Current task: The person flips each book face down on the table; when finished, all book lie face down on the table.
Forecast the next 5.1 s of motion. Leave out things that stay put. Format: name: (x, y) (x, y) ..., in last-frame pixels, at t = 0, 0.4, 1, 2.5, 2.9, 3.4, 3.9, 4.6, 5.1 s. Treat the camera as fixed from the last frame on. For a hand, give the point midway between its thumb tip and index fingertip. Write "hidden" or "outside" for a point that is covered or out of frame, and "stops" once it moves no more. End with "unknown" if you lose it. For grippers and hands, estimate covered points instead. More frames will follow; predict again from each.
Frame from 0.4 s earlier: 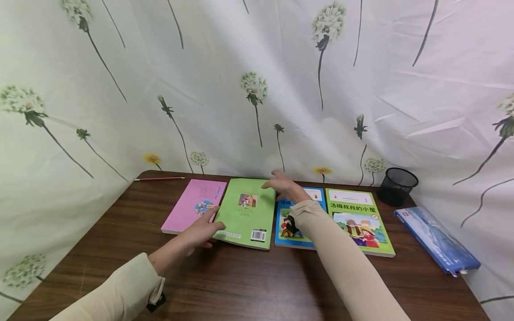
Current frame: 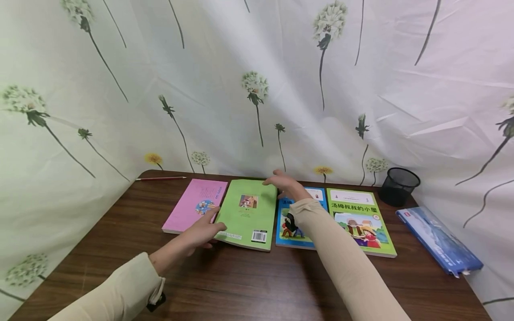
left hand: (213, 217) (212, 216) (210, 220) (211, 223) (211, 224) (223, 217) (261, 222) (271, 229) (271, 231)
right hand: (258, 176) (256, 176) (261, 177) (258, 181) (258, 181) (262, 180) (284, 182) (309, 186) (307, 189)

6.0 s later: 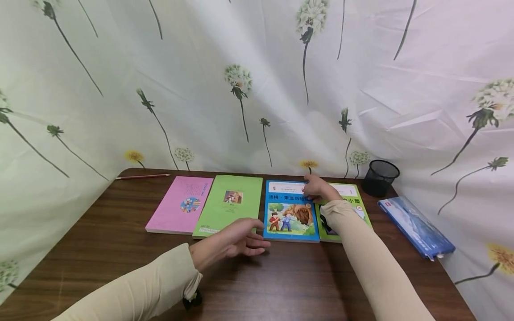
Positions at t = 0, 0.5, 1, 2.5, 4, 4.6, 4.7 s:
left hand: (254, 227) (250, 226) (254, 228) (261, 222) stops
right hand: (293, 183) (293, 183) (293, 183) (293, 183) (258, 177) (253, 179) (254, 178)

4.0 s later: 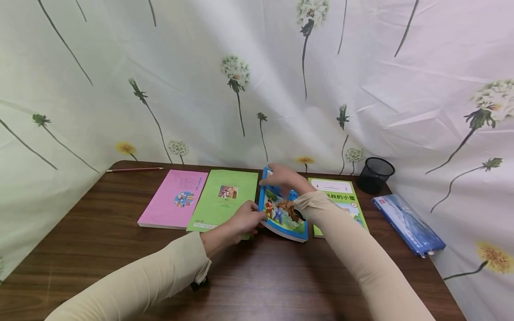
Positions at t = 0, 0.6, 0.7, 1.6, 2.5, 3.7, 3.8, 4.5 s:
blue book: (284, 207) (284, 209) (284, 209) (286, 211) (286, 210) (283, 198) stops
left hand: (253, 214) (257, 215) (258, 215) (261, 214) (262, 204) (261, 204) (261, 204) (260, 208)
right hand: (254, 173) (249, 175) (250, 174) (252, 166) (252, 159) (264, 153) (267, 153) (277, 152)

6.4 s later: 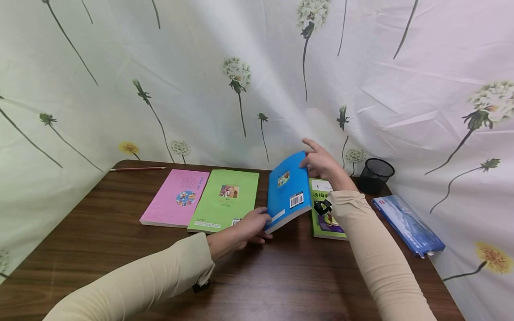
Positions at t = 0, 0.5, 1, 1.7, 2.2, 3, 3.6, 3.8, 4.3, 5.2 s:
blue book: (288, 190) (289, 191) (287, 197) (287, 203) stops
right hand: (292, 152) (296, 157) (294, 166) (290, 174) (289, 176) (287, 177) (287, 176) (287, 176) (287, 175) (285, 179)

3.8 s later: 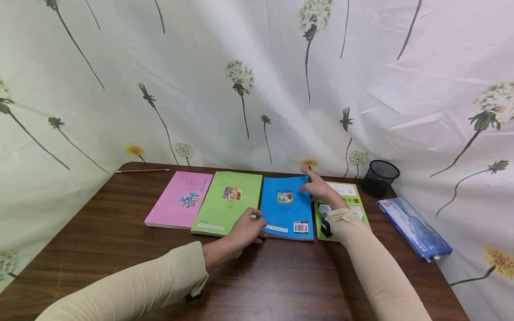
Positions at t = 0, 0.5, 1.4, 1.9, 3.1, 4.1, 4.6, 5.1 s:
left hand: (254, 218) (254, 220) (259, 221) (259, 221) (283, 226) (312, 226) stops
right hand: (290, 178) (290, 177) (288, 181) (287, 181) (290, 179) (335, 185) stops

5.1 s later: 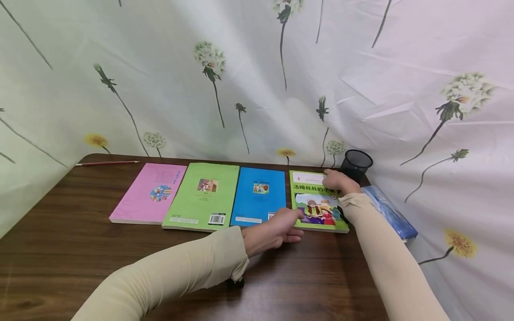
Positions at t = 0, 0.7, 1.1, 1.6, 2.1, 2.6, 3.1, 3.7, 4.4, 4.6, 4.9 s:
lime-green book with cartoon cover: (316, 201) (317, 199) (316, 199) (316, 200) (318, 203) (321, 204) (325, 201) (321, 189) stops
left hand: (290, 215) (290, 209) (294, 210) (292, 209) (298, 209) (300, 207) (296, 200) (293, 206) (294, 210) stops
right hand: (314, 175) (315, 175) (315, 176) (287, 166) (281, 166) (282, 161) (291, 156) (306, 150) (320, 150) (324, 150) (326, 150)

